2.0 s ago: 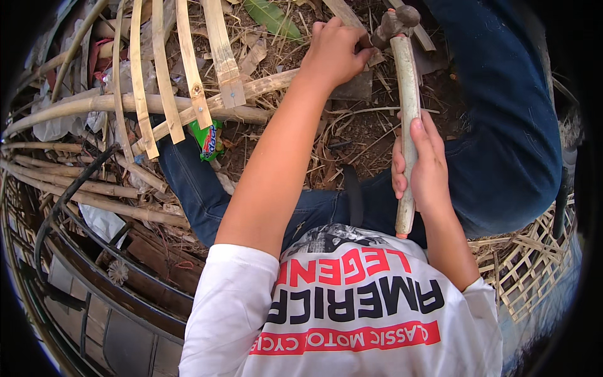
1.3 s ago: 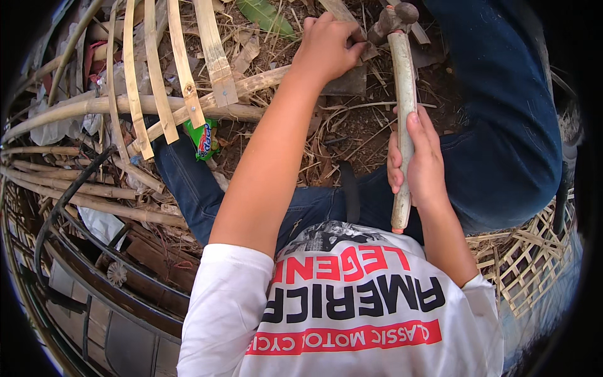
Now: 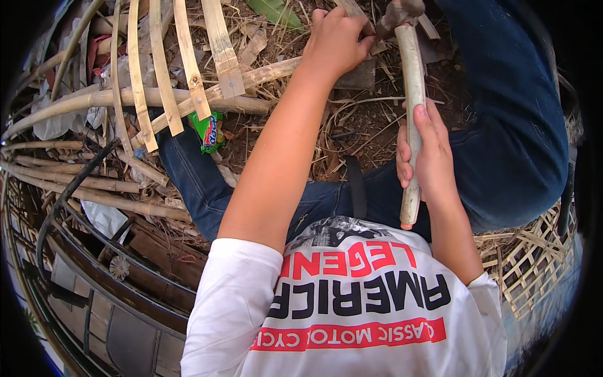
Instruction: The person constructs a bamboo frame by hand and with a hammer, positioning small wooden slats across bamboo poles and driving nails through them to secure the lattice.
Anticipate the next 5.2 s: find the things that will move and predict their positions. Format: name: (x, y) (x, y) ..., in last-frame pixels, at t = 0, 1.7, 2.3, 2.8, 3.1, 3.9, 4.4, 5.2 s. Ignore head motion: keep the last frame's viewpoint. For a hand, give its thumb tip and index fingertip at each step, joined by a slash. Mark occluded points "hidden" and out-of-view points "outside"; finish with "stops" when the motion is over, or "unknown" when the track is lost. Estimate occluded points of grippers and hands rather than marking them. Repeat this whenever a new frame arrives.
hammer with pale wooden handle: (415, 94) (407, 98) (428, 96) (434, 95) (418, 97) (418, 101) (411, 93) (410, 95)
left hand: (375, 40)/(364, 33) (367, 41)/(364, 33) (373, 37)/(367, 30) (373, 39)/(370, 31) (372, 37)/(368, 30) (378, 53)/(363, 12) (374, 65)/(360, 16) (367, 60)/(358, 22)
right hand: (424, 102)/(404, 105) (421, 105)/(402, 108) (432, 109)/(410, 109) (429, 105)/(408, 104) (424, 98)/(403, 103) (423, 100)/(404, 113) (413, 100)/(400, 115) (415, 107)/(399, 118)

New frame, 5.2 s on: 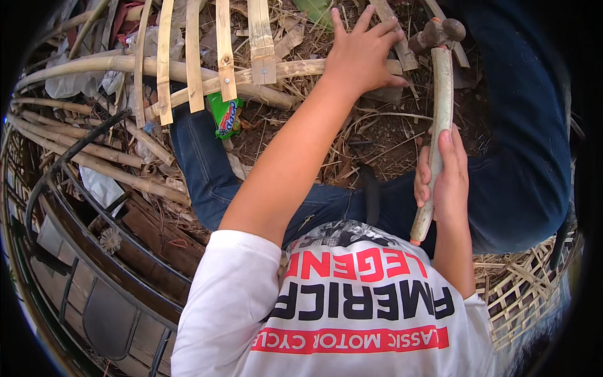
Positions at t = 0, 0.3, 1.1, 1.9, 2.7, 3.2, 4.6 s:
hammer with pale wooden handle: (443, 113) (465, 114) (462, 116) (441, 118) (460, 112) (472, 113) (498, 110)
bamboo slat frame: (223, 40) (223, 40) (223, 40) (223, 40) (223, 40) (223, 40) (224, 75)
left hand: (403, 71)/(402, 34) (381, 52)/(387, 13) (398, 70)/(401, 25) (401, 78)/(400, 27) (405, 76)/(405, 26) (402, 78)/(402, 28) (424, 12)/(425, 22)
right hand: (447, 125)/(428, 132) (466, 123)/(444, 131) (466, 132)/(442, 134) (443, 125)/(426, 134) (456, 127)/(440, 135) (459, 134)/(436, 135) (472, 139)/(484, 128)

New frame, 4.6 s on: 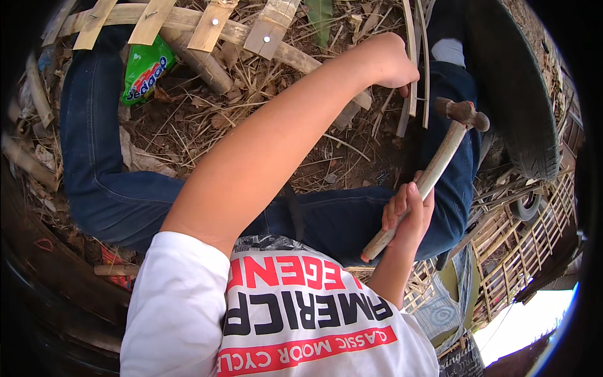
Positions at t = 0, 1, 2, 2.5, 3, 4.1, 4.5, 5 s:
hammer with pale wooden handle: (435, 168) (387, 104) (377, 96) (368, 95) (364, 92) (358, 86) (359, 86) (365, 88)
bamboo slat frame: (217, 19) outside outside outside outside outside outside outside
left hand: (412, 78)/(403, 81) (364, 72)/(346, 68) (344, 55)/(314, 59) (357, 84)/(346, 53) (350, 62)/(387, 61) (291, 20)/outside unknown
right hand: (412, 182)/(414, 174) (366, 101)/(371, 105) (360, 100)/(369, 96) (353, 104)/(365, 98) (349, 102)/(359, 88) (341, 94)/(353, 84) (344, 92)/(352, 82) (348, 98)/(355, 88)

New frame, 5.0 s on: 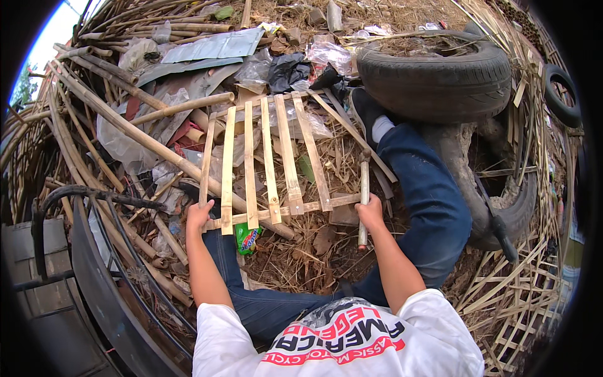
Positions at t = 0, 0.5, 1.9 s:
hammer with pale wooden handle: (365, 193) (363, 177) (358, 209)
bamboo slat frame: (267, 156) (254, 169) (272, 175)
left hand: (212, 200)/(210, 209) (211, 234)/(209, 238) (236, 239)/(236, 239)
right hand: (358, 207)/(361, 198) (356, 189)/(356, 181) (344, 217)/(355, 210)

